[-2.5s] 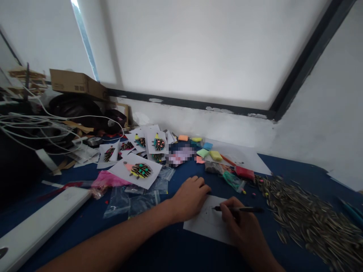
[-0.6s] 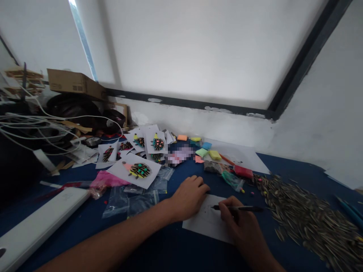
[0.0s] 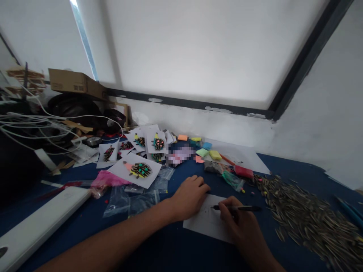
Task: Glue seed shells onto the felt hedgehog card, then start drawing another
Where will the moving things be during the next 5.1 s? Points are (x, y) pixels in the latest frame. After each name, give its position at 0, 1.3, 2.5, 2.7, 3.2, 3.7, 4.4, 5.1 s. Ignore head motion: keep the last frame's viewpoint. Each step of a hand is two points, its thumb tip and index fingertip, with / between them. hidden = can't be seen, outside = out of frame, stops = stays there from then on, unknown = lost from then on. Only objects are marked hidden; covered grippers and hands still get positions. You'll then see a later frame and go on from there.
black pen: (237, 208) (238, 207) (241, 207) (241, 206) (241, 206) (242, 207) (241, 208) (244, 207)
right hand: (219, 203)/(220, 214) (220, 202)/(222, 213) (223, 201)/(225, 214) (223, 201)/(225, 214) (222, 201)/(225, 214) (223, 202)/(225, 215) (222, 203)/(225, 214) (226, 201)/(227, 215)

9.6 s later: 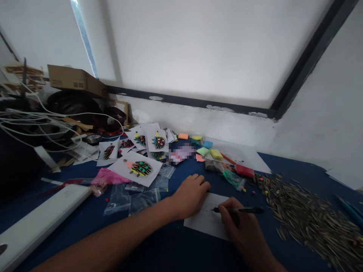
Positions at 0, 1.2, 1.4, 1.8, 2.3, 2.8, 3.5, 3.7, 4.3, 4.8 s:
black pen: (238, 210) (239, 209) (240, 209) (239, 210) (241, 209) (241, 208) (245, 205) (245, 206) stops
right hand: (220, 205)/(220, 215) (221, 203)/(223, 214) (221, 204)/(222, 215) (221, 204)/(223, 217) (223, 203)/(224, 214) (222, 203)/(224, 215) (227, 201)/(228, 213) (227, 201)/(229, 214) stops

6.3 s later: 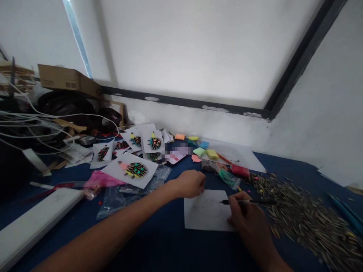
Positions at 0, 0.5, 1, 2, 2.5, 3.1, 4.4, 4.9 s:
white paper card with pen sketch: (211, 209) (208, 221) (207, 222) (208, 210) stops
left hand: (199, 189)/(200, 190) (211, 193)/(214, 195) (200, 200)/(198, 198) (215, 202)/(220, 200) (216, 230)/(224, 192) (221, 227)/(223, 190) unknown

